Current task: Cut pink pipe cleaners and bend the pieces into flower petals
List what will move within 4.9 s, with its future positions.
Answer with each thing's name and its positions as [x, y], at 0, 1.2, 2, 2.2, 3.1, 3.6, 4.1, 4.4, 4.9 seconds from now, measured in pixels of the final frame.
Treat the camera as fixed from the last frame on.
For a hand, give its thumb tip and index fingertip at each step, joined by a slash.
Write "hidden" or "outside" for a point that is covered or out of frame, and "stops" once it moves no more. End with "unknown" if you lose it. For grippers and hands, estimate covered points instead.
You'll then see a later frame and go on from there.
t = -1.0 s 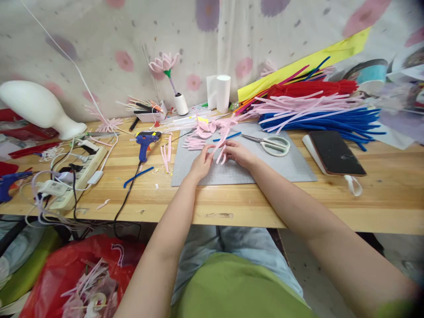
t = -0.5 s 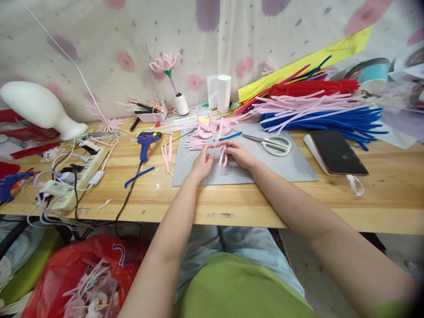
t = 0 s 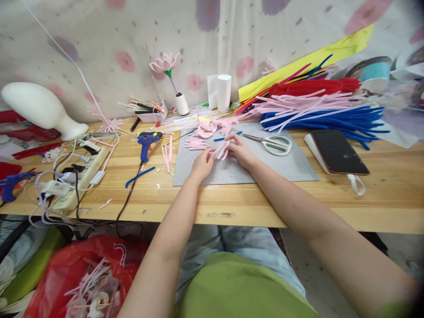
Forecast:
left hand: [214, 154]/[216, 152] [211, 151]/[209, 147] [217, 150]/[214, 149] [217, 152]/[216, 149] [216, 151]/[214, 150] [217, 153]/[216, 151] [212, 151]/[212, 153] [211, 152]/[211, 155] [220, 150]/[220, 151]
right hand: [225, 147]/[226, 141] [219, 159]/[215, 142] [218, 159]/[209, 137] [218, 157]/[212, 134] [226, 142]/[229, 139] [222, 149]/[219, 143] [223, 137]/[225, 142] [230, 133]/[232, 137] [221, 136]/[223, 140]

